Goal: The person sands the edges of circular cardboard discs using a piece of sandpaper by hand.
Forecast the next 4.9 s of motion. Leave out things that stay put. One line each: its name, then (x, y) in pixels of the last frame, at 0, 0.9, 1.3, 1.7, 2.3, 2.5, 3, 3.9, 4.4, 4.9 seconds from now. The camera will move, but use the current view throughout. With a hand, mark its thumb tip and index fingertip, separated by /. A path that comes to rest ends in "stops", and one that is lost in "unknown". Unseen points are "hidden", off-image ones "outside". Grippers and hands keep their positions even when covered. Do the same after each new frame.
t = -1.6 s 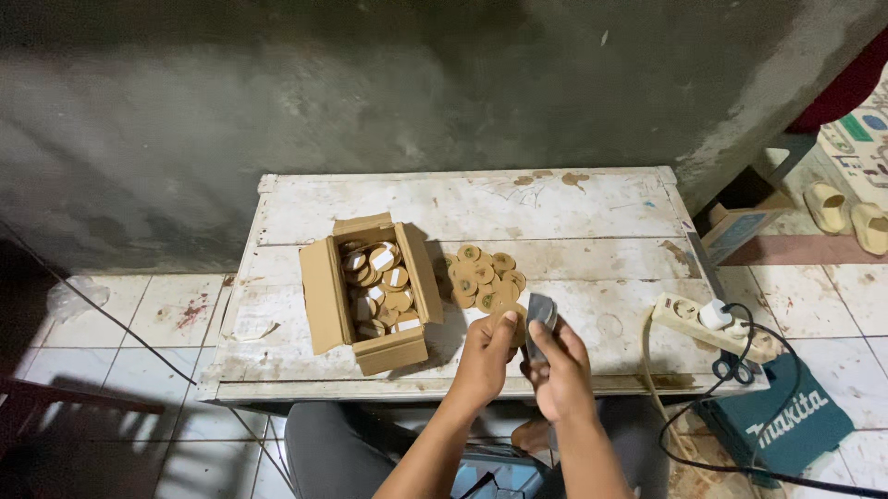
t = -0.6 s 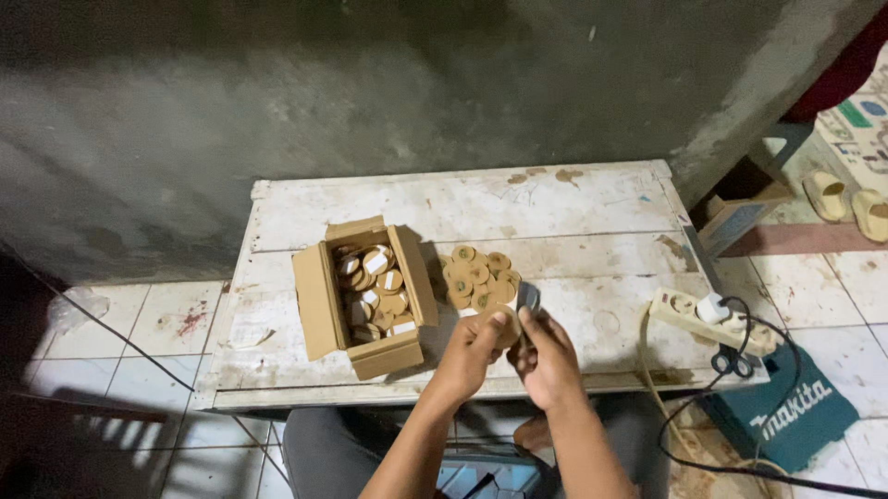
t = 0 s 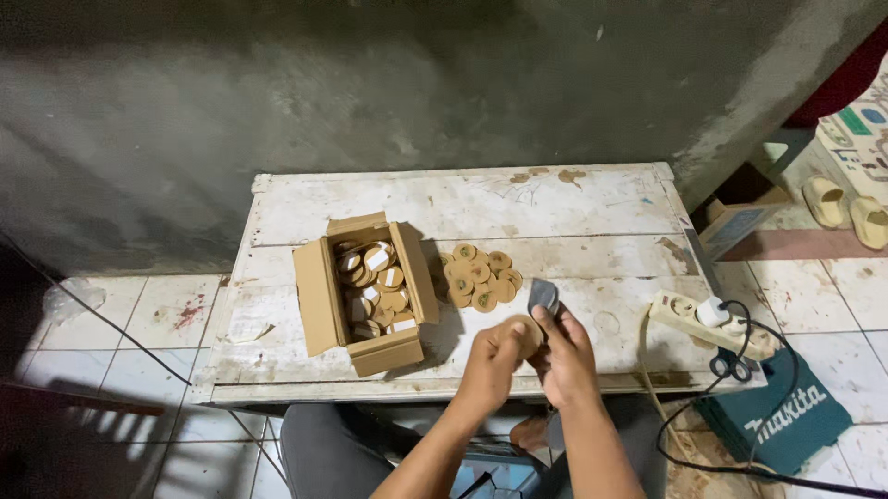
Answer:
folded gray sandpaper: (542, 298) (537, 308) (526, 307) (515, 321) (532, 329) (532, 334) (519, 351) (511, 354) (507, 343) (496, 375)
brown cardboard disc: (522, 335) (506, 325) (503, 328) (486, 328) (485, 337) (492, 345) (494, 341) (491, 336) (486, 337) (480, 368)
left hand: (520, 322)/(511, 356) (508, 315)/(505, 348) (504, 321)/(500, 349) (487, 321)/(495, 348) (492, 336)/(490, 317) (486, 325)/(494, 326) (483, 324)/(495, 323) (481, 322)/(495, 318) (476, 325)/(484, 320) (474, 364)/(479, 357)
right hand: (537, 310)/(539, 306) (532, 320)/(533, 318) (520, 315)/(516, 308) (504, 331)/(500, 326) (526, 329)/(514, 318) (530, 335)/(531, 315) (526, 376)/(512, 361) (517, 387)/(503, 367) (509, 352)/(498, 338) (493, 365)/(490, 372)

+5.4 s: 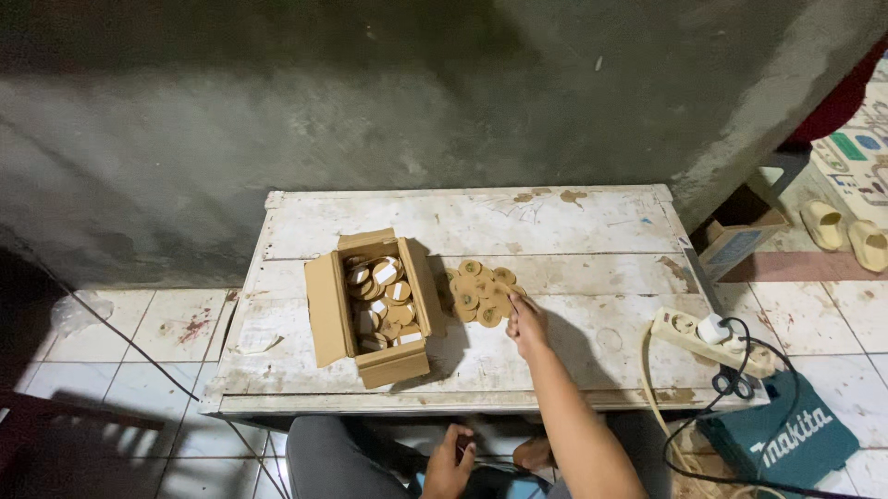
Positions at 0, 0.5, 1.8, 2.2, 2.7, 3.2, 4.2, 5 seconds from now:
folded gray sandpaper: (505, 362) (508, 339) (503, 348) (503, 346) (519, 330) (524, 303) (574, 325) (536, 353)
brown cardboard disc: hidden hidden hidden (373, 292) (465, 290) (491, 297) (506, 308) (509, 322)
left hand: (472, 445)/(470, 436) (452, 385)/(451, 386) (404, 293)/(394, 287) (374, 284)/(373, 289) (468, 284)/(469, 281) (484, 289)/(485, 300) (506, 301)/(512, 302) (502, 311)/(518, 307)
right hand: (511, 296)/(507, 293) (512, 334)/(508, 328) (505, 342)/(499, 341) (506, 341)/(499, 339) (524, 333)/(519, 337) (545, 318)/(526, 309) (573, 327)/(572, 323) (527, 382)/(519, 364)

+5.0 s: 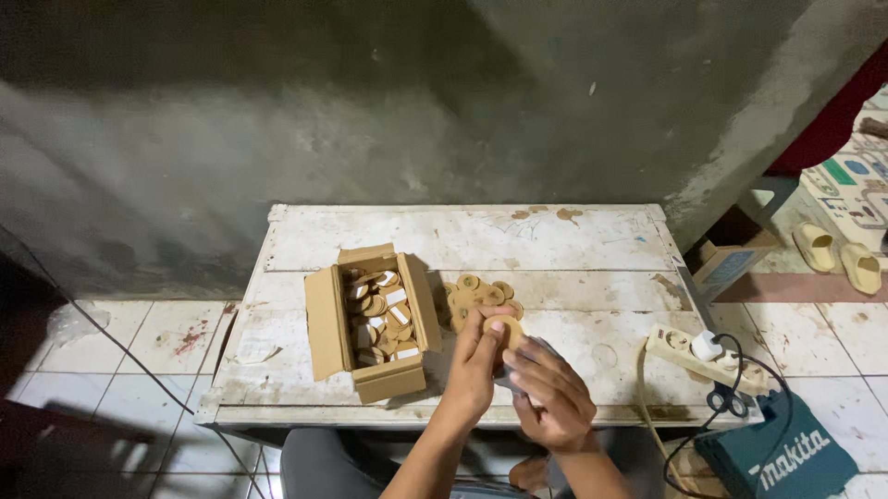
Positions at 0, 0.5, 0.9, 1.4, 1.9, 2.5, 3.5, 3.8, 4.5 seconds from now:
folded gray sandpaper: (529, 363) (518, 357) (528, 355) (528, 349) (514, 365) (510, 356) (521, 354) (514, 359) (520, 350)
right hand: (520, 392)/(512, 373) (527, 368)/(522, 364) (520, 384)/(513, 377) (532, 373)/(526, 366) (529, 377)/(520, 371) (515, 392)/(505, 382) (535, 366)/(525, 362) (530, 372)/(518, 365) (533, 364)/(528, 357)

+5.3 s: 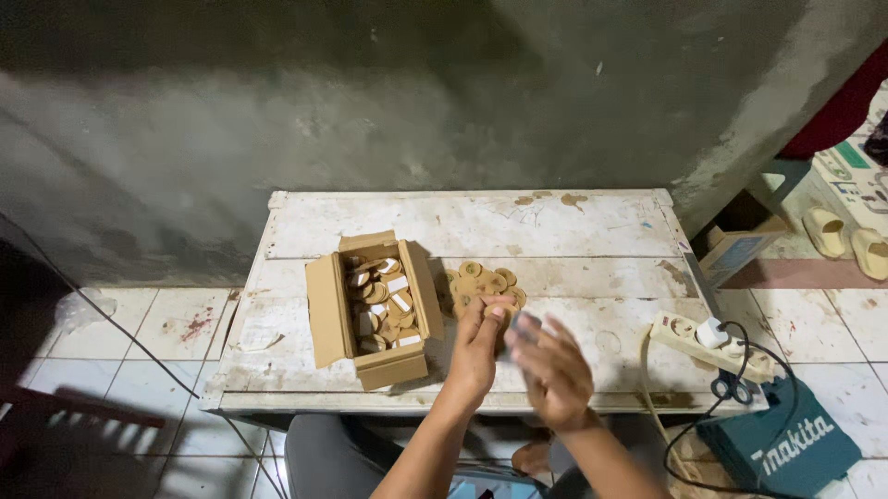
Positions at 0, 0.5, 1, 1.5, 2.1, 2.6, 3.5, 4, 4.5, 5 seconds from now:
folded gray sandpaper: (522, 330) (515, 336) (518, 330) (515, 333) (525, 330) (526, 330) (551, 310) (532, 308) (513, 331) (516, 327)
left hand: (497, 307)/(512, 306) (495, 307)/(509, 302) (489, 307)/(502, 304) (491, 307)/(503, 305) (491, 310)/(505, 308) (495, 307)/(509, 302) (495, 311)/(506, 311) (509, 311)/(502, 312) (489, 309)/(498, 313) (489, 309)/(495, 318)
right hand: (521, 361)/(515, 352) (517, 379)/(504, 365) (515, 360)/(503, 354) (521, 361)/(510, 351) (528, 353)/(519, 348) (525, 354)/(524, 352) (554, 319)/(549, 308) (536, 323)/(530, 314) (516, 378)/(502, 370) (549, 420)/(497, 366)

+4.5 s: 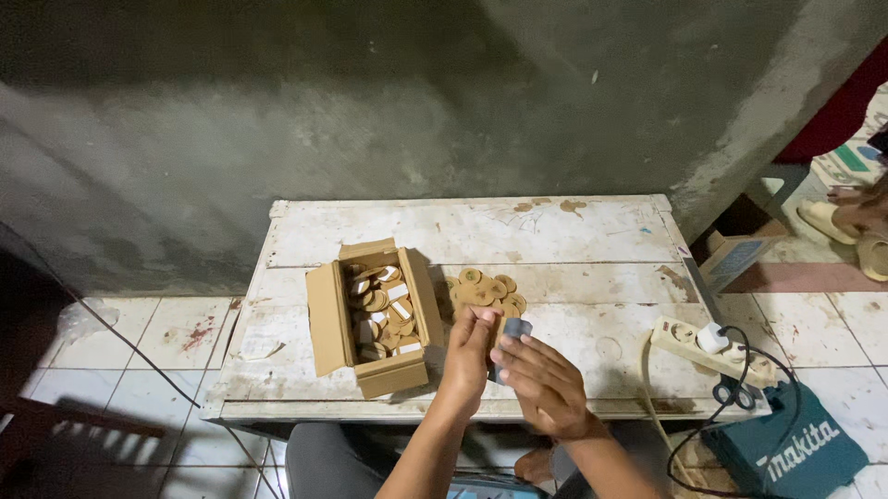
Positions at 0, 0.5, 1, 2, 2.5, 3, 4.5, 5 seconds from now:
folded gray sandpaper: (512, 335) (515, 331) (524, 327) (515, 325) (509, 323) (515, 318) stops
right hand: (516, 383)/(502, 375) (548, 424)/(497, 371) (530, 374)/(507, 364) (516, 374)/(496, 360) (503, 368)/(488, 359) (517, 349)/(503, 338) stops

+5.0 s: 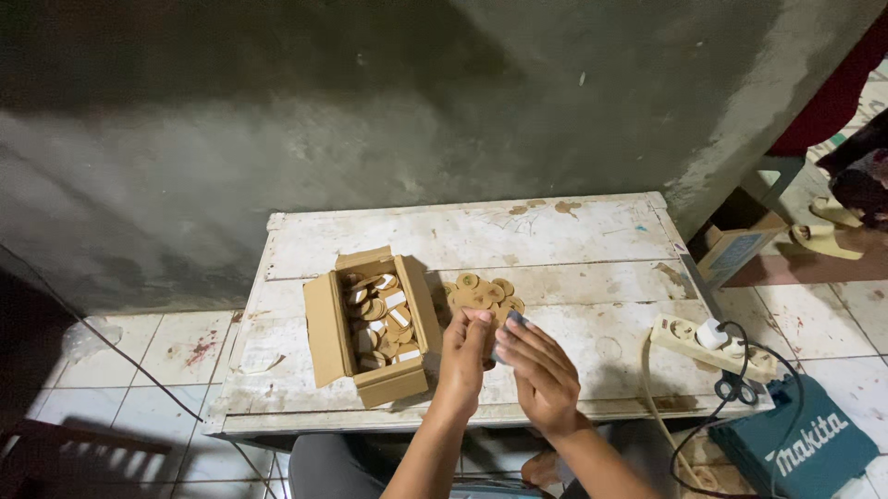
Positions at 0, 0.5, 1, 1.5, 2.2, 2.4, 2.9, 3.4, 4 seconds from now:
folded gray sandpaper: (511, 327) (507, 333) (504, 331) (507, 337) (523, 327) (528, 325) (508, 346) (504, 327) (512, 328)
right hand: (512, 356)/(495, 349) (511, 378)/(495, 367) (510, 373)/(489, 364) (511, 383)/(486, 370) (530, 329)/(510, 321) (537, 333)/(527, 323) (513, 370)/(498, 362) (509, 359)/(497, 346) (507, 363)/(498, 351)

